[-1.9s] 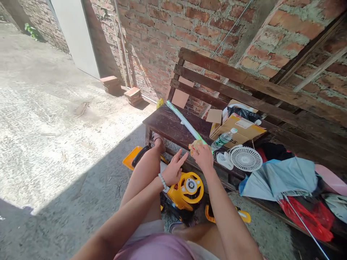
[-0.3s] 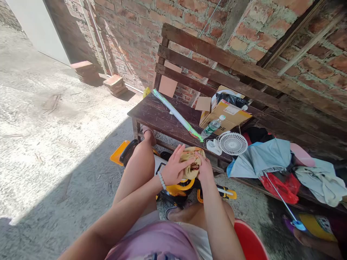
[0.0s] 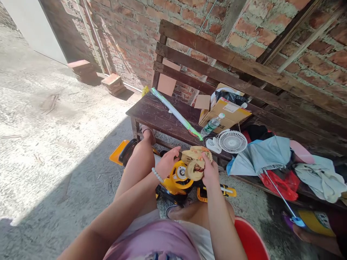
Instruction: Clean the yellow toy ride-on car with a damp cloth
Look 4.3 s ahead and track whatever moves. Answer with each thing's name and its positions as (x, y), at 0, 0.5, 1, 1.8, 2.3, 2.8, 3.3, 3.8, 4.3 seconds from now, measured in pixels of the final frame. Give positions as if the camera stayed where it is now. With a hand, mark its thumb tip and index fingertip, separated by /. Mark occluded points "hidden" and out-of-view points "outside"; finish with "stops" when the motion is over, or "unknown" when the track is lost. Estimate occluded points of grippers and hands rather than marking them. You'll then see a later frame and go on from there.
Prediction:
yellow cloth: (196, 162) (187, 164) (184, 170) (191, 170) (190, 170) (186, 168) (192, 177) (182, 172) (191, 180)
left hand: (180, 153)/(182, 156) (184, 157)/(181, 162) (186, 159)/(183, 166) (189, 164)/(184, 171) (190, 167)/(187, 173) (185, 161)/(182, 164) (171, 148)/(171, 150) (170, 148)/(167, 155) (172, 152)/(171, 154)
right hand: (201, 152)/(199, 154) (185, 162)/(185, 157) unknown

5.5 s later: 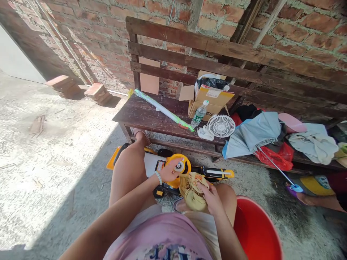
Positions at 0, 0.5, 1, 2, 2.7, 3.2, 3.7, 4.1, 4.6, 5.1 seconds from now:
yellow cloth: (194, 191) (200, 182) (177, 169) (177, 162) (189, 166) (179, 160) (175, 189) (167, 163) (182, 186) (183, 189)
left hand: (181, 175)/(183, 164) (178, 175)/(169, 175) (170, 186)/(166, 184) (161, 170)/(163, 166) (164, 177)/(169, 165) (164, 176)/(168, 165) (162, 176)/(168, 165) (159, 167)/(163, 154) (162, 174)/(169, 162) (164, 177)/(169, 165)
right hand: (197, 182)/(195, 179) (209, 169)/(205, 169) (175, 164)/(180, 155) (172, 167)/(169, 158) (190, 170)/(186, 162) (180, 160)/(178, 153) (174, 189)/(175, 179) (167, 176)/(166, 162) (185, 191)/(182, 179) (184, 181)/(183, 173)

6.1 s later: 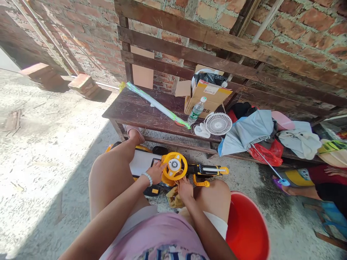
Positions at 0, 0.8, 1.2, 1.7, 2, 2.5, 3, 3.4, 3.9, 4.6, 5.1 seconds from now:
yellow cloth: (175, 196) (186, 181) (193, 163) (183, 172) (178, 177) (168, 186) (172, 190) (176, 193) (177, 192) (179, 191) (196, 167)
right hand: (181, 186)/(178, 180) (186, 184)/(186, 176) (191, 177)/(190, 166) unknown

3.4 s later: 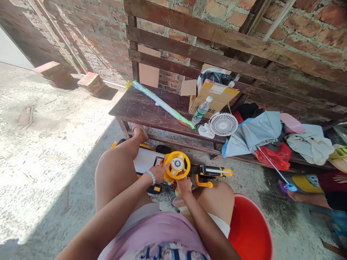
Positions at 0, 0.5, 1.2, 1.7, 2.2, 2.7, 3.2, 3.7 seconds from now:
yellow cloth: (178, 191) (179, 190) (181, 189) (199, 166) (208, 163) (215, 166) (202, 164) (209, 163)

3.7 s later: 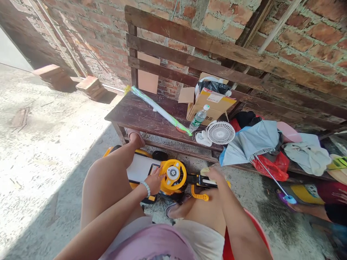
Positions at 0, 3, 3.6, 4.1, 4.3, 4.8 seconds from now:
yellow cloth: (207, 172) (173, 163) (179, 183) (180, 171) (182, 181) (177, 174)
right hand: (204, 174)/(206, 172) (166, 177)/(162, 167) (182, 190)/(175, 182) (182, 181)/(179, 171) (183, 191)/(179, 183) (175, 170)/(177, 166)

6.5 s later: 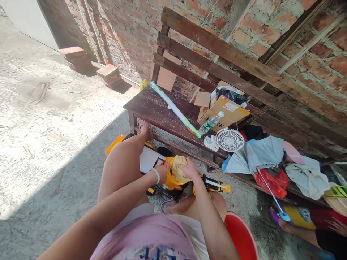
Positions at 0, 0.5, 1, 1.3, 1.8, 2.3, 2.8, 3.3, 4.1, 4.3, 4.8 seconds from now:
yellow cloth: (180, 168) (169, 165) (177, 166) (176, 167) (175, 169) (170, 177) (179, 189) (175, 185) (180, 186) (169, 181) (180, 159)
left hand: (166, 178)/(171, 164) (167, 181)/(168, 172) (165, 183)/(169, 164) (164, 180)/(170, 163) (163, 178)/(170, 163) (161, 177)/(170, 163) (164, 181)/(169, 164) (163, 179)/(169, 163) (163, 179)/(170, 164) (163, 178)/(169, 164) (163, 178)/(168, 167)
right hand: (181, 165)/(181, 161) (172, 172)/(172, 167) (179, 172)/(177, 167) (179, 173)/(176, 165) (172, 182)/(172, 174) (168, 179)/(168, 173) (180, 197)/(178, 185) (177, 193)/(176, 185) (180, 192)/(180, 179) (172, 193)/(169, 181) (177, 167)/(178, 155)

